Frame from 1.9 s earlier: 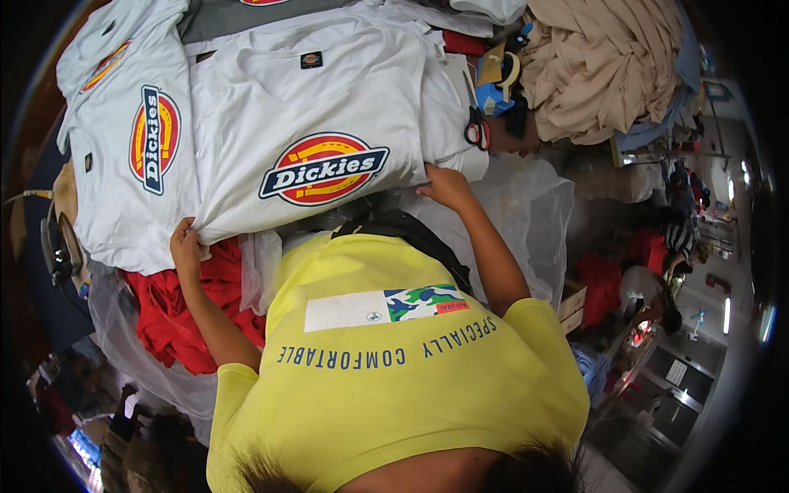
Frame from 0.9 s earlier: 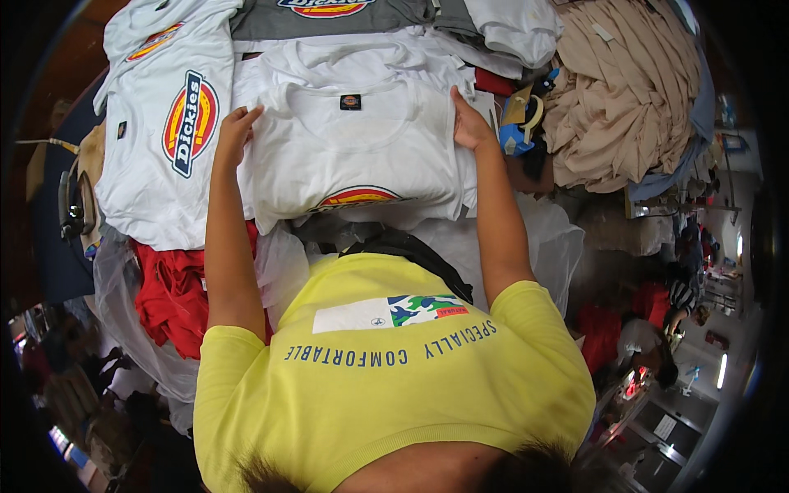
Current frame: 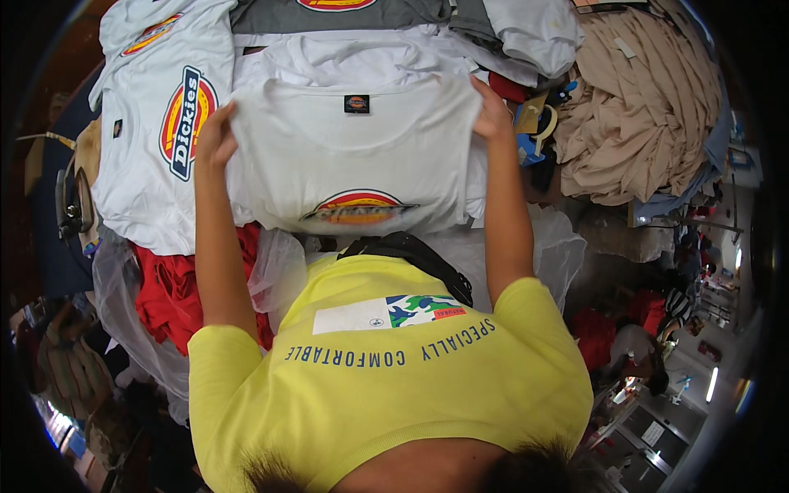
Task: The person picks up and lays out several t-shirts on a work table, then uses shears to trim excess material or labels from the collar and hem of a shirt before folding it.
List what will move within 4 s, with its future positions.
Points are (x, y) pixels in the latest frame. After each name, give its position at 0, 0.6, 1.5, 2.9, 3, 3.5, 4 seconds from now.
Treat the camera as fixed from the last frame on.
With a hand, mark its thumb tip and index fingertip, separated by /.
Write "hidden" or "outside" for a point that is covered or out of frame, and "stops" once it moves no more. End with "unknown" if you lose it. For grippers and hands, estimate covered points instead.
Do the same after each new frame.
left hand: (231, 104)/(241, 98) (270, 167)/(269, 145) (297, 85)/(289, 61) (285, 74)/(267, 75) (285, 73)/(268, 79) (276, 80)/(273, 81) (273, 76)/(273, 75)
right hand: (472, 77)/(448, 80) (459, 106)/(462, 97) (417, 81)/(417, 64) (420, 75)/(430, 68) (419, 75)/(430, 69) (419, 72)/(427, 68) (430, 79)/(432, 69)

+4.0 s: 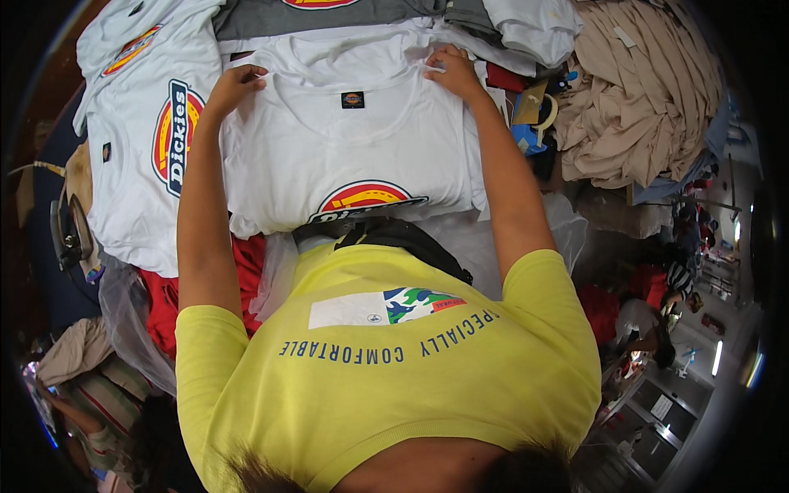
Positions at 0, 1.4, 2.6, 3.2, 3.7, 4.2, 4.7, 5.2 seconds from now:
white Dickies sleeveless shirt: (355, 160) (419, 251) (362, 142) (392, 136) (401, 133) (403, 133) (385, 137) (382, 148)
left hand: (264, 79)/(263, 78) (185, 303)/(196, 291) (319, 83)/(313, 64) (443, 54)/(435, 46) (443, 44)/(436, 39) (436, 34)/(432, 36) (343, 70)/(358, 72) (382, 133)/(380, 97)
right hand: (427, 71)/(429, 61) (607, 185)/(611, 173) (423, 85)/(417, 73) (462, 210)/(470, 198) (463, 208)/(468, 203) (489, 199)/(491, 205) (469, 216)/(469, 210) (464, 216)/(464, 208)

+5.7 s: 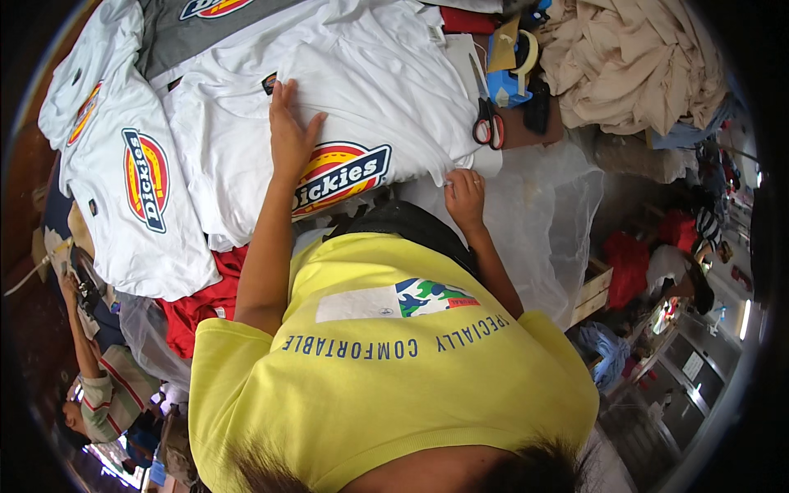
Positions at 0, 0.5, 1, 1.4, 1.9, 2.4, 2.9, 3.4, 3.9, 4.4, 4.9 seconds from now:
white Dickies sleeveless shirt: (328, 133) (332, 130) (340, 124) (317, 146) (294, 148) (294, 153) (315, 151) (317, 148) (291, 160) (286, 164) (287, 143)
left hand: (321, 113)/(285, 82) (286, 101)/(273, 87) (357, 10)/(348, 11) (322, 113)/(320, 95) (260, 233)/(243, 232) (291, 254)/(282, 250) (334, 250)/(335, 236) (340, 244)/(340, 232) (267, 260)/(258, 254) (249, 255)/(234, 251) (266, 206)/(252, 189)
right hand: (450, 184)/(449, 177) (446, 187)/(451, 182) (465, 164)/(475, 155) (450, 137)/(449, 126) (193, 122)/(182, 118) (266, 55)/(262, 48) (302, 47)/(296, 40) (301, 47)/(295, 41) (227, 70)/(222, 65) (189, 95)/(184, 91) (334, 135)/(320, 115)

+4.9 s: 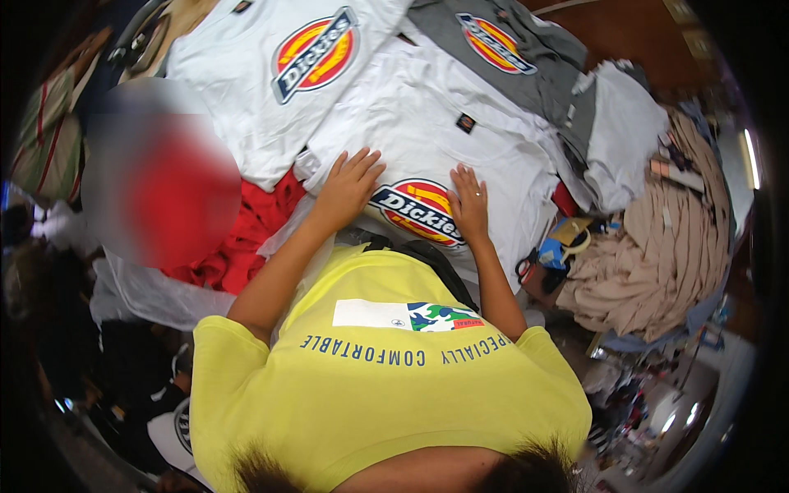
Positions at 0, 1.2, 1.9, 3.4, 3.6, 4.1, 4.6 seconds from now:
white Dickies sleeveless shirt: (429, 166) (440, 173) (438, 178) (442, 185) (438, 180) stops
left hand: (374, 186)/(382, 165) (422, 58)/(420, 46) (312, 184)/(301, 173) (349, 180)/(357, 162) (404, 177)/(409, 147) (425, 90)/(428, 65) (423, 66)/(413, 53)
right hand: (450, 192)/(454, 172) (521, 135)/(529, 132) (495, 283)/(499, 275) (485, 255)/(494, 242) (443, 213)/(457, 190) (502, 160)/(516, 145) (504, 159)/(516, 144)

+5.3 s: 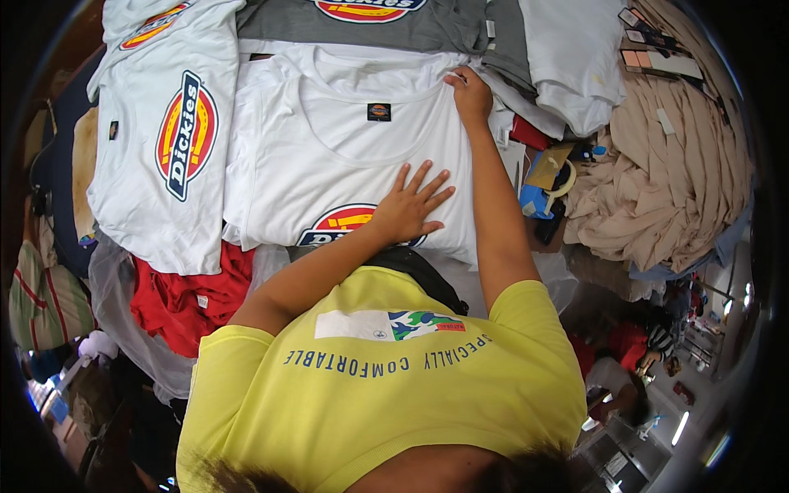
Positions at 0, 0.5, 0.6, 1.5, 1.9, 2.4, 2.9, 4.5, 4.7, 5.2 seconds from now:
white Dickies sleeveless shirt: (364, 185) (366, 178) (368, 176) (367, 171) (368, 163) (364, 197) (368, 201) (411, 0) (341, 144) (348, 163)
right hand: (446, 75)/(455, 73) (445, 80)/(451, 76) (447, 79)/(453, 76) (464, 68)/(468, 65) (471, 54)/(475, 53) (483, 167)/(482, 163) (480, 225)/(487, 216) (697, 165)/(691, 129) (473, 241)/(486, 213) (455, 254)/(454, 244)

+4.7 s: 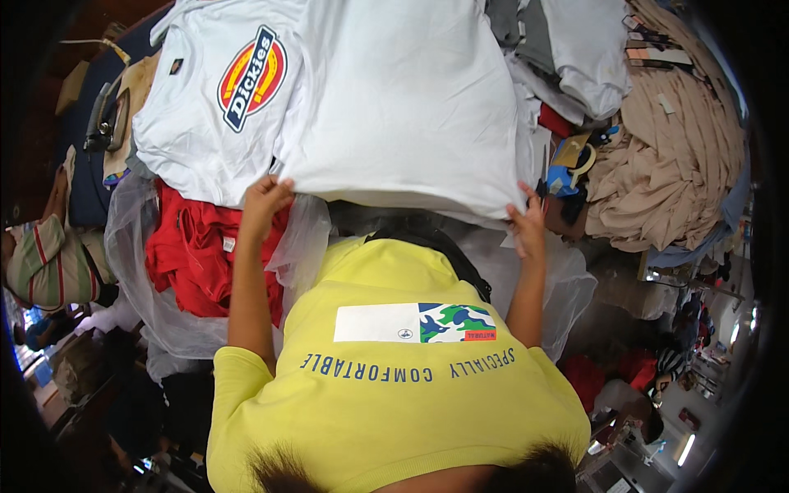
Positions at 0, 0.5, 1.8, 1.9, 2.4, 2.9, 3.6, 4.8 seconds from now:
white Dickies sleeveless shirt: (401, 105) (399, 131) (411, 129) (408, 126) (412, 108) (411, 140) (405, 170) (395, 127)
left hand: (286, 177)/(287, 180) (292, 202)/(293, 203) (269, 120)/(273, 102) (280, 92)/(285, 69) (243, 110)/(247, 102) (228, 205)/(234, 197) (225, 231)/(236, 227) (281, 35)/(280, 39)
right hand: (511, 204)/(522, 183) (491, 225)/(489, 219) (518, 166)/(521, 149) (513, 137)/(518, 116) (546, 166)/(543, 157) (551, 229)/(547, 224) (554, 248)/(549, 240) (541, 82)/(539, 91)

